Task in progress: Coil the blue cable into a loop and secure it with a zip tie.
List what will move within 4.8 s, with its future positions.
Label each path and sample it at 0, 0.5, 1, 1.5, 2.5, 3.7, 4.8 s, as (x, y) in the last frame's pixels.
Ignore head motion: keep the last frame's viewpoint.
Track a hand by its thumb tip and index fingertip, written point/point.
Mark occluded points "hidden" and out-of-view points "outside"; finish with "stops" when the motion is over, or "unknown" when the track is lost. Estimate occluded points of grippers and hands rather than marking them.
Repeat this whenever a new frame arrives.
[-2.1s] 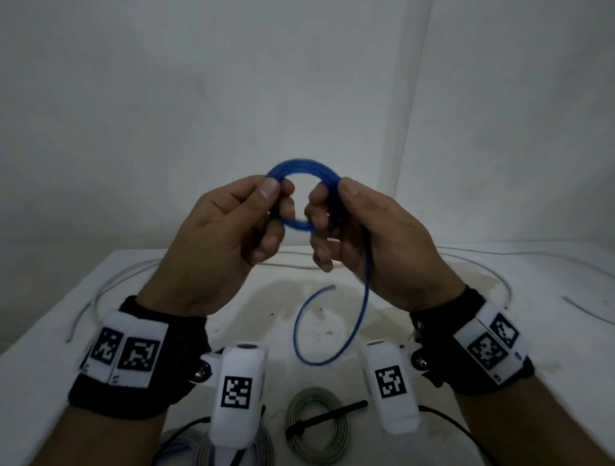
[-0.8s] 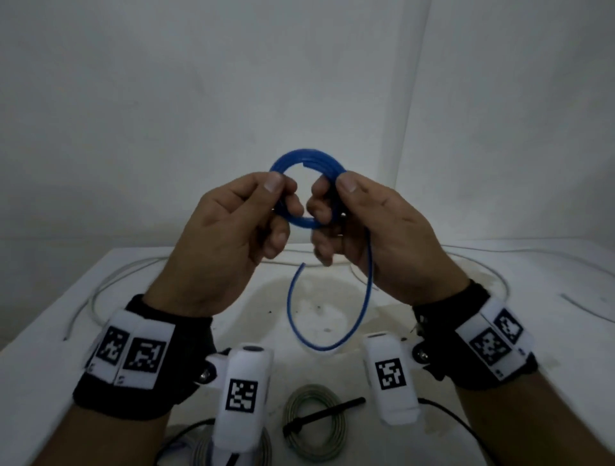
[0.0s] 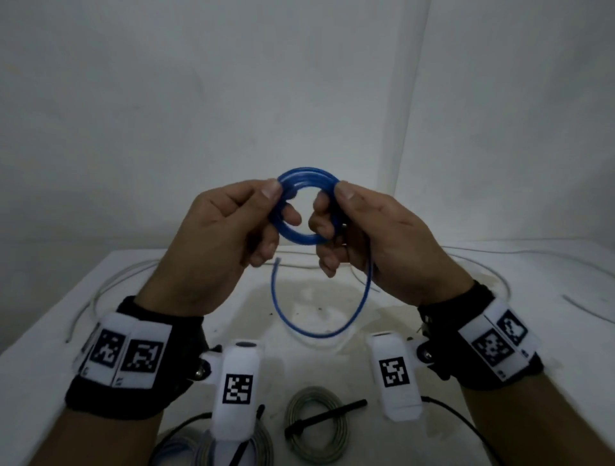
blue cable: (307, 206) (306, 220) (301, 197) (312, 215) (299, 211) (305, 186) (296, 177)
left hand: (271, 191)/(294, 200) (287, 214)/(302, 222) (274, 191)/(293, 198) (290, 202)/(310, 211) (279, 203)/(299, 212) (276, 184)/(301, 191) (267, 174)/(292, 184)
right hand: (337, 192)/(315, 219) (337, 197)/(322, 226) (332, 186)/(305, 213) (345, 186)/(328, 220) (330, 192)/(312, 219) (350, 170)/(318, 193) (347, 164)/(304, 185)

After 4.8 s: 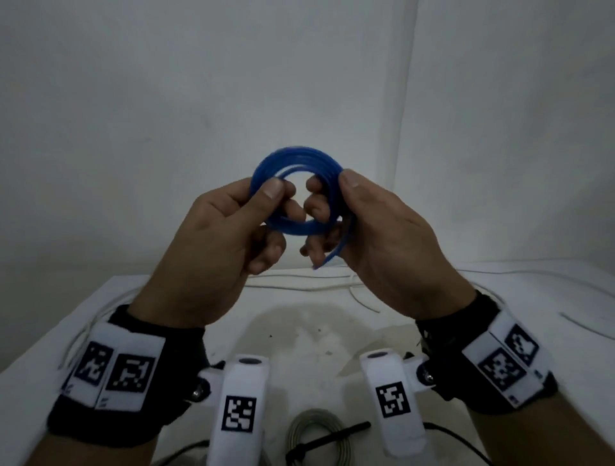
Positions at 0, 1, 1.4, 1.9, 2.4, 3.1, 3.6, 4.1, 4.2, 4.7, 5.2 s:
blue cable: (298, 190) (303, 187) (301, 186) (303, 190) (443, 264) (553, 361) (512, 372) (498, 382) (488, 378) (450, 353) (379, 273)
black zip tie: hidden hidden hidden hidden hidden hidden outside outside outside (596, 408) (445, 226)
left hand: (273, 187)/(294, 197) (271, 178)/(298, 196) (269, 179)/(294, 196) (273, 178)/(302, 193) (416, 261)/(445, 276) (536, 306)/(553, 298) (507, 316)/(527, 322) (489, 328)/(512, 332) (481, 325)/(503, 329) (440, 302)/(460, 305) (368, 227)/(391, 228)
right hand: (345, 178)/(306, 198) (342, 181)/(312, 199) (344, 178)/(307, 197) (350, 186)/(310, 199) (495, 277)/(434, 291) (595, 347)/(584, 390) (605, 400)/(584, 402) outside (587, 453)/(587, 437) (550, 354)/(568, 354) (455, 203)/(458, 205)

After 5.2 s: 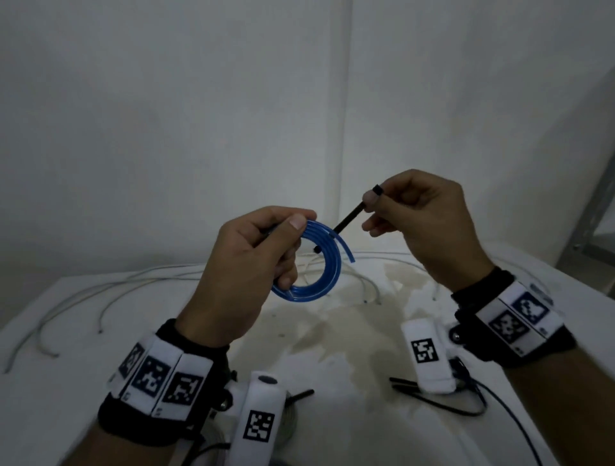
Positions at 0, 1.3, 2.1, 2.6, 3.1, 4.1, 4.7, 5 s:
blue cable: (304, 260) (259, 242) (242, 233) (232, 232) (244, 238) (247, 237) stops
black zip tie: (348, 219) (250, 218) (232, 214) (216, 206) (240, 212) (243, 207) (246, 203) (249, 204)
left hand: (294, 221)/(313, 222) (247, 199)/(264, 210) (233, 199)/(243, 198) (219, 197)/(228, 192) (237, 206)/(241, 191) (236, 202)/(240, 186) (239, 201)/(241, 184) (243, 204)/(240, 178)
right hand: (370, 198)/(374, 199) (274, 211)/(273, 208) (261, 212)/(252, 188) (246, 227)/(234, 212) (257, 211)/(251, 224) (260, 202)/(252, 214) (264, 201)/(255, 220) (265, 198)/(260, 220)

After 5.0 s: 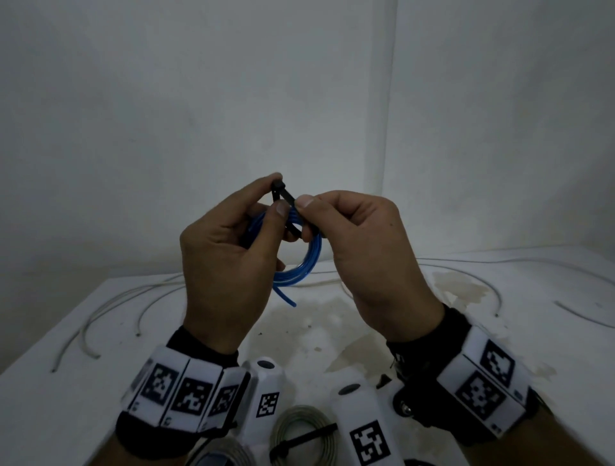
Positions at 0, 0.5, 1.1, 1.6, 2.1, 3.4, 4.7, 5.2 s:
blue cable: (284, 246) (273, 242) (320, 276) (334, 280) (273, 214) (289, 211) (310, 256) (303, 260)
black zip tie: (287, 204) (272, 200) (334, 221) (340, 225) (250, 182) (277, 172) (310, 213) (308, 218)
left hand: (278, 204)/(275, 175) (267, 199)/(265, 180) (321, 235)/(334, 220) (322, 226)/(340, 224) (238, 187)/(255, 177) (278, 208)/(276, 167) (295, 229)/(312, 217) (292, 226)/(311, 217)
right hand: (303, 198)/(298, 223) (293, 208)/(291, 191) (338, 181)/(333, 200) (351, 182)/(343, 203) (296, 249)/(290, 240) (313, 212)/(304, 218) (322, 205)/(308, 189) (333, 200)/(305, 202)

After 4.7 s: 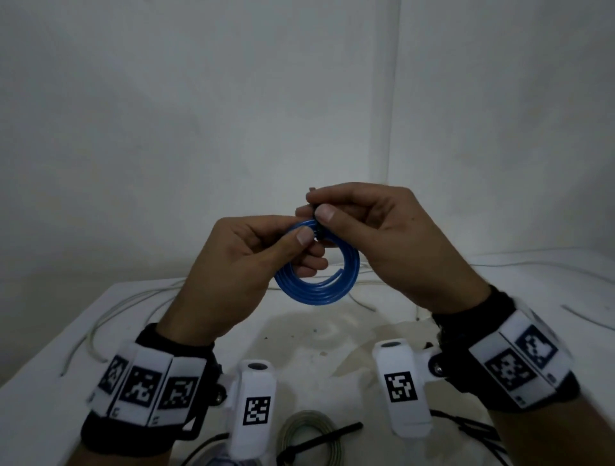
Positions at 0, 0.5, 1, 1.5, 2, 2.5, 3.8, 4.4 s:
blue cable: (316, 261) (309, 266) (318, 297) (304, 317) (307, 318) (298, 221) (309, 228) (301, 230)
black zip tie: (316, 219) (314, 223) (336, 241) (340, 286) (341, 274) (320, 215) (319, 229) (306, 229)
left hand: (301, 235)/(318, 223) (299, 232)/(317, 223) (320, 243)/(341, 226) (319, 285)/(334, 265) (324, 264)/(329, 275) (268, 192)/(276, 210) (299, 217)/(321, 228) (274, 209)/(301, 219)
right hand: (328, 210)/(313, 195) (339, 206)/(311, 208) (348, 230)/(341, 236) (344, 274)/(345, 291) (348, 270)/(353, 274) (333, 209)/(329, 223) (328, 227)/(341, 243) (331, 222)/(321, 224)

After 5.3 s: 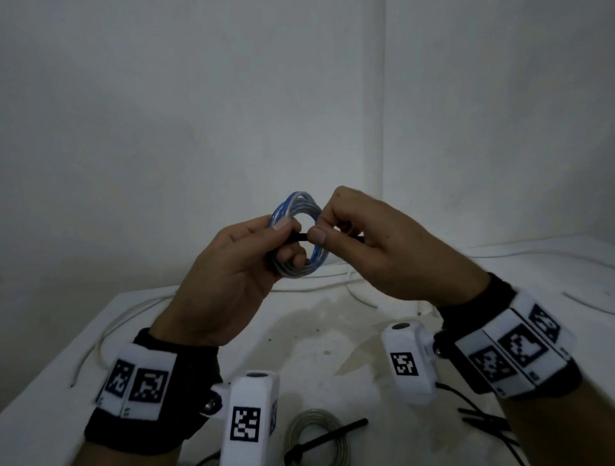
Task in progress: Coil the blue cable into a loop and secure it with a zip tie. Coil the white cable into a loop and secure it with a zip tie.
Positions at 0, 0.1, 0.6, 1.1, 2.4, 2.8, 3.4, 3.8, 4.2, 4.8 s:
blue cable: (297, 234) (301, 233) (315, 257) (323, 269) (287, 285) (330, 380) (352, 464) stops
black zip tie: (305, 236) (304, 237) (319, 258) (334, 267) (287, 284) (321, 372) outside (353, 459) stops
white cable: hidden hidden hidden hidden hidden (271, 304) (272, 287) (271, 286) (295, 295) (355, 277)
left hand: (283, 222)/(300, 234) (283, 223)/(305, 233) (277, 224)/(323, 238) (302, 236)/(329, 248) (260, 266)/(282, 279) (268, 337)/(290, 331) (163, 341)/(141, 347) (194, 333)/(192, 339) (272, 300)/(282, 305) (312, 260)/(313, 261)
right hand: (313, 231)/(327, 245) (314, 225)/(327, 234) (315, 224)/(313, 225) (313, 226)/(318, 231) (318, 271)/(335, 286) (346, 360)/(366, 369) (351, 453)/(370, 418) (312, 389)/(331, 370) (280, 313)/(274, 319) (457, 205)/(450, 213)

